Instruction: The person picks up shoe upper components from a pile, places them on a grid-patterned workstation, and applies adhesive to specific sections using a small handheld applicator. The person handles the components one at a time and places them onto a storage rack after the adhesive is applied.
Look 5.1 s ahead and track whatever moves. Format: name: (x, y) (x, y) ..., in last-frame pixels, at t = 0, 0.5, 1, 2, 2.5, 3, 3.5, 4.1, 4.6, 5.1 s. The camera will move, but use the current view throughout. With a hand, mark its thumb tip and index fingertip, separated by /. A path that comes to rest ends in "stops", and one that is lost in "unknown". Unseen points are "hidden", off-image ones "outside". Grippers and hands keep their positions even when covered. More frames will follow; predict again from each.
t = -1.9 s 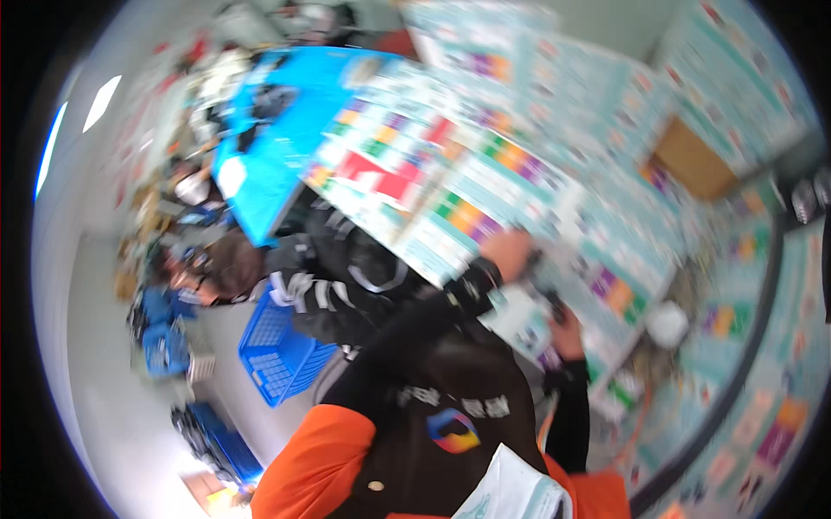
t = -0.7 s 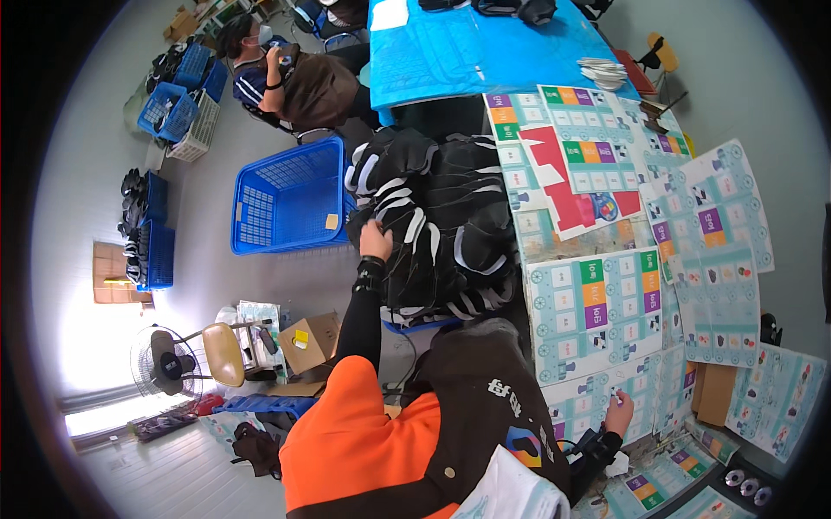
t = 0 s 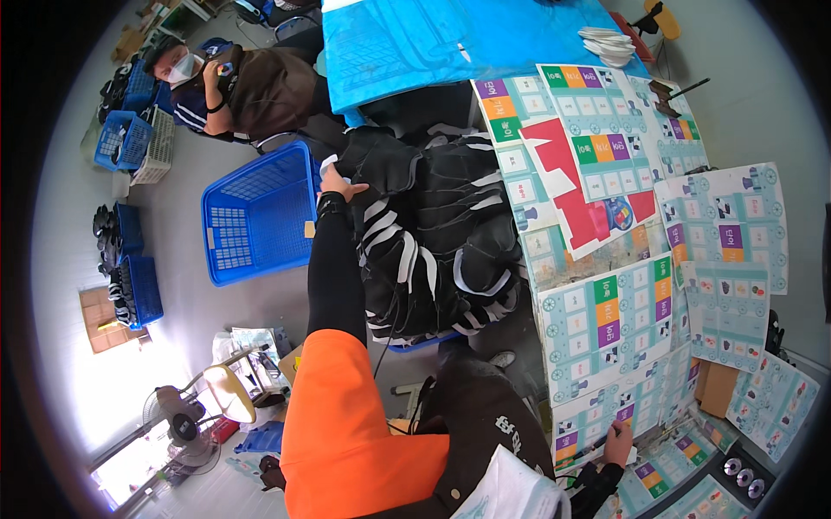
black shoe upper with grey lining: (374, 161) (389, 169) (558, 290) (608, 423) (635, 463) (641, 454) (611, 427) (628, 419) (641, 401) (631, 417)
left hand: (361, 185)/(331, 164) (377, 213)/(364, 191) (511, 296)/(493, 283) (608, 403)/(642, 388) (624, 444)/(640, 429) (640, 419)/(642, 416) (641, 401)/(632, 395) (652, 414)/(659, 382) (626, 426)/(640, 393) (620, 390)/(633, 370)
right hand: (611, 431)/(615, 424) (609, 366)/(610, 351) (589, 326)/(599, 312) (632, 409)/(639, 392) (643, 439)/(654, 434) (651, 443)/(660, 440) (657, 421)/(653, 420) (676, 417)/(689, 403) (660, 412)/(666, 405) (652, 479)/(684, 486)

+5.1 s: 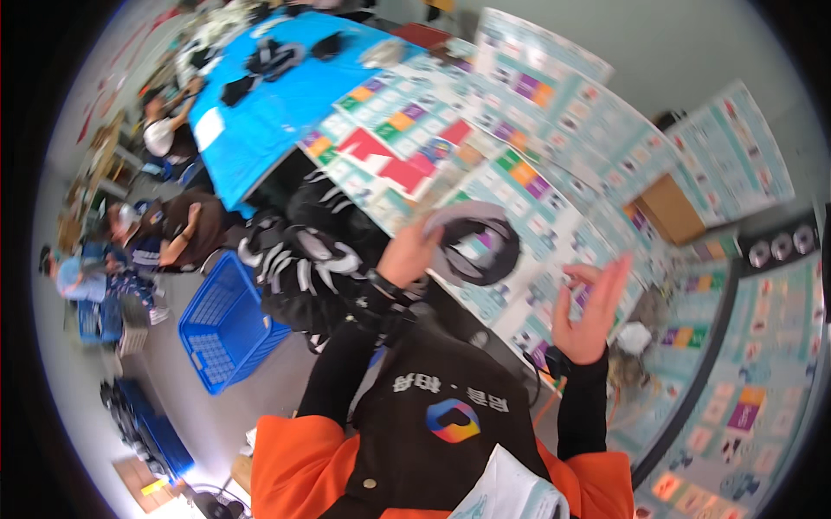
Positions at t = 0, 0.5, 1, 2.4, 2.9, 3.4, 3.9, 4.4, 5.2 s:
black shoe upper with grey lining: (473, 244) (538, 262) (555, 266) (541, 260) (548, 257) (542, 255) (541, 257) (542, 255) (545, 266)
handheld adhesive spray gun with hose: hidden (596, 319) (606, 322) (540, 298) (552, 297) (540, 288) (546, 288) (546, 290) (544, 295)
left hand: (440, 230)/(443, 211) (522, 256)/(530, 238) (558, 267)/(552, 253) (549, 271)/(545, 258) (553, 271)/(547, 258) (536, 265)/(536, 251) (543, 262)/(535, 254) (545, 261)/(537, 253) (550, 272)/(544, 261)
right hand: (569, 287)/(602, 254) (573, 330)/(591, 319) (592, 318)/(597, 321) (542, 312)/(541, 309) (551, 305)/(549, 301) (535, 301)/(533, 293) (541, 300)/(542, 296) stops

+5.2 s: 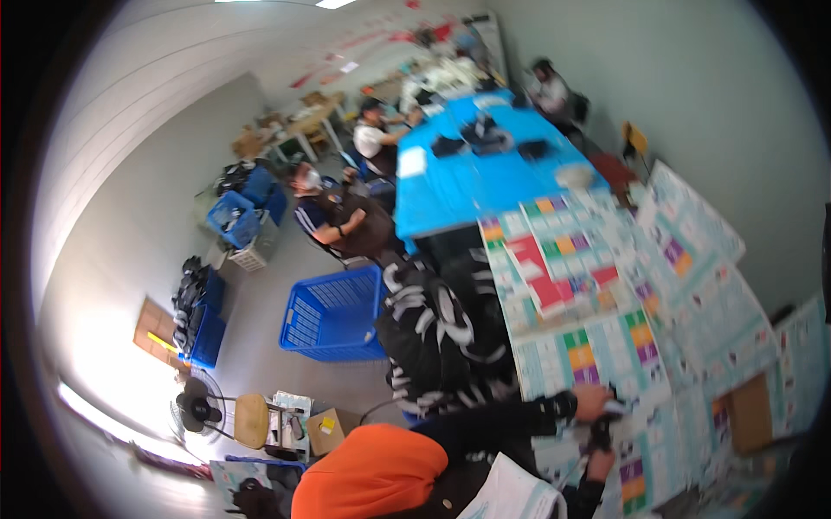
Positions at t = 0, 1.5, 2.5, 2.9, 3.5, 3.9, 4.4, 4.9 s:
black shoe upper with grey lining: (609, 405) hidden (587, 395) (583, 389) (577, 380) (508, 191) (437, 136) (437, 136)
handheld adhesive spray gun with hose: (599, 435) (588, 435) (601, 434) (599, 437) (624, 479) hidden hidden hidden
right hand: (596, 437)/(592, 438) (583, 446)/(580, 447) (597, 442)/(599, 440) (595, 446)/(597, 442) (608, 477)/(624, 474) (625, 457)/(632, 451) (439, 348)/(438, 286) (391, 319)/(371, 303)

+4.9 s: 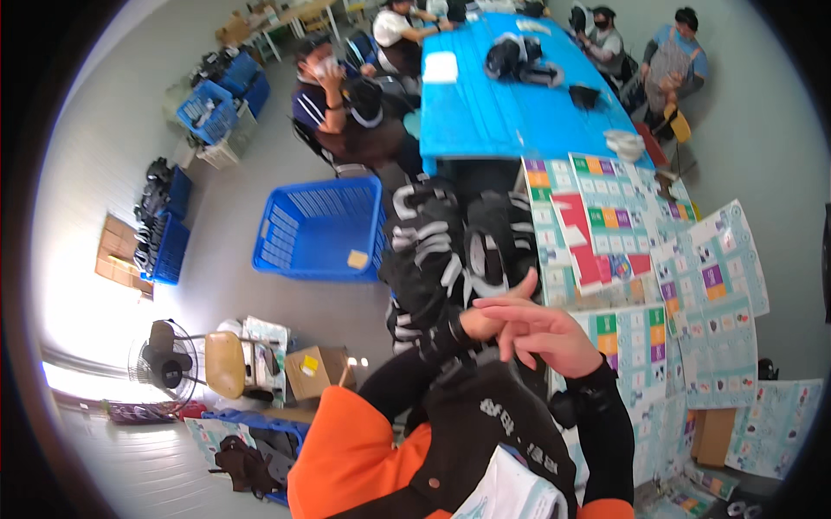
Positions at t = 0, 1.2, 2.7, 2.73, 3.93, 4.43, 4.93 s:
black shoe upper with grey lining: (486, 263) (533, 242) (585, 359) (586, 359) (616, 362) (610, 366) (606, 371)
left hand: (529, 275)/(530, 325) (533, 249)/(534, 239) (599, 321)/(595, 330) (601, 321)/(595, 329) (536, 279)/(542, 267) (435, 290)/(433, 326) (519, 292)/(500, 322)
right hand: (520, 344)/(488, 312) (603, 363)/(608, 349) (627, 347)/(626, 350) (626, 348)/(625, 349) (669, 375)/(675, 372) (665, 374)/(671, 373) (661, 384)/(666, 380)

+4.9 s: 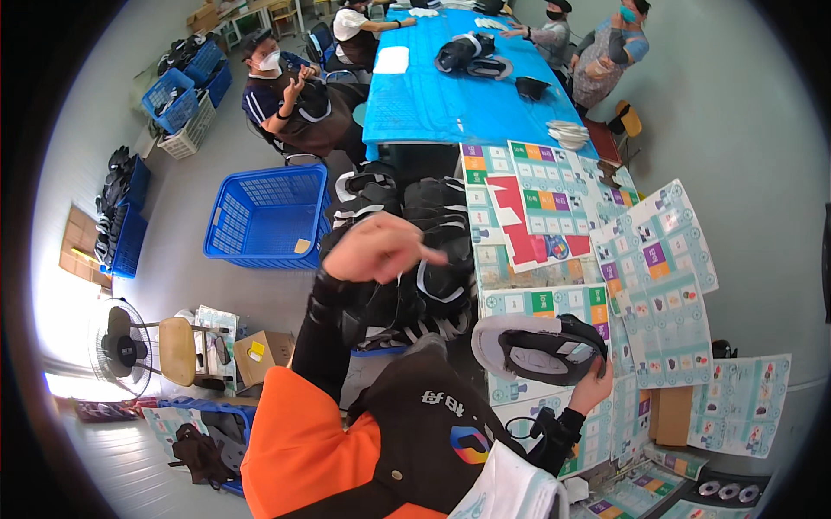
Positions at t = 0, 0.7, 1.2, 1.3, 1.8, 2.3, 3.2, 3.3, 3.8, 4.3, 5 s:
black shoe upper with grey lining: (540, 348) (542, 370) (538, 375) (542, 376) (576, 390) (574, 385) (565, 375) (566, 373) (560, 381) (580, 373) (577, 381)
handheld adhesive spray gun with hose: hidden hidden (572, 453) (572, 453) (549, 450) (551, 449) (555, 445) (556, 446) (561, 440) (566, 433) (553, 404)
left hand: (414, 240)/(398, 269) (383, 200)/(377, 200) (521, 357)/(521, 340) (540, 368)/(540, 351) (569, 386)/(578, 379) (570, 378)/(576, 375) (568, 366)/(570, 363) (567, 363)/(569, 359) (562, 373)/(565, 368) (574, 368)/(580, 364) (575, 378)/(578, 372)
right hand: (599, 360)/(605, 356) (596, 382)/(601, 377) (575, 385)/(575, 384) (567, 387)/(562, 387) (534, 454)/(555, 456) (541, 452)/(558, 454) (543, 448)/(560, 450) (544, 444)/(563, 444) (539, 446)/(552, 454) (559, 437)/(561, 433) (547, 413)/(551, 409)

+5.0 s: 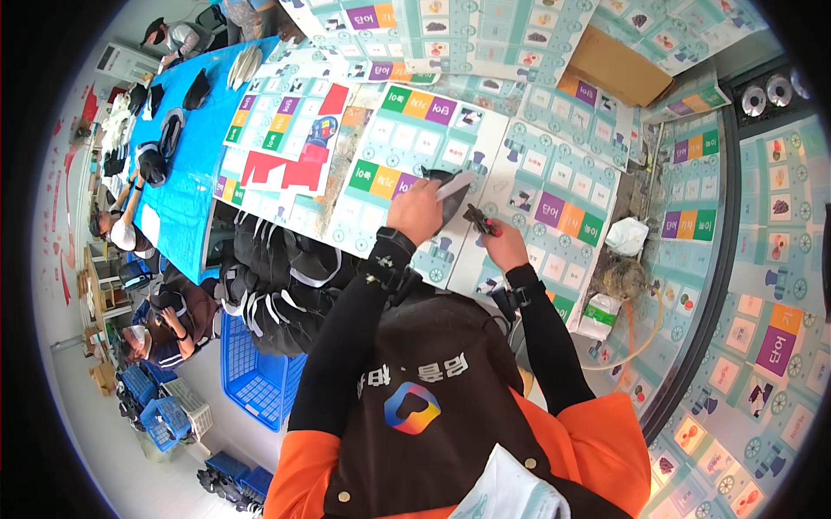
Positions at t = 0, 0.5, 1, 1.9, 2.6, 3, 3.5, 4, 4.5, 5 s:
black shoe upper with grey lining: (447, 195) (446, 193) (443, 195) (442, 195) (448, 189) (448, 189) (450, 190) (455, 190) (143, 133) (146, 196)
handheld adhesive spray gun with hose: (479, 221) (477, 216) (467, 215) (469, 232) (477, 216) (482, 213) (482, 223) (545, 213) (553, 218) hidden
left hand: (439, 196)/(437, 187) (437, 199)/(436, 185) (430, 200)/(429, 186) (429, 201)/(430, 187) (438, 189)/(435, 182) (439, 189)/(437, 183) (441, 193)/(440, 186) (413, 221)/(411, 218) (149, 238)/(133, 242) (313, 317)/(308, 319)
right hand: (483, 235)/(486, 224) (482, 232)/(483, 226) (476, 226)/(476, 222) (478, 240)/(477, 236) (483, 229)/(483, 224) (486, 228)/(487, 223) (489, 235)/(490, 230) (524, 230)/(529, 214) (558, 238)/(565, 222) (521, 227)/(523, 217)

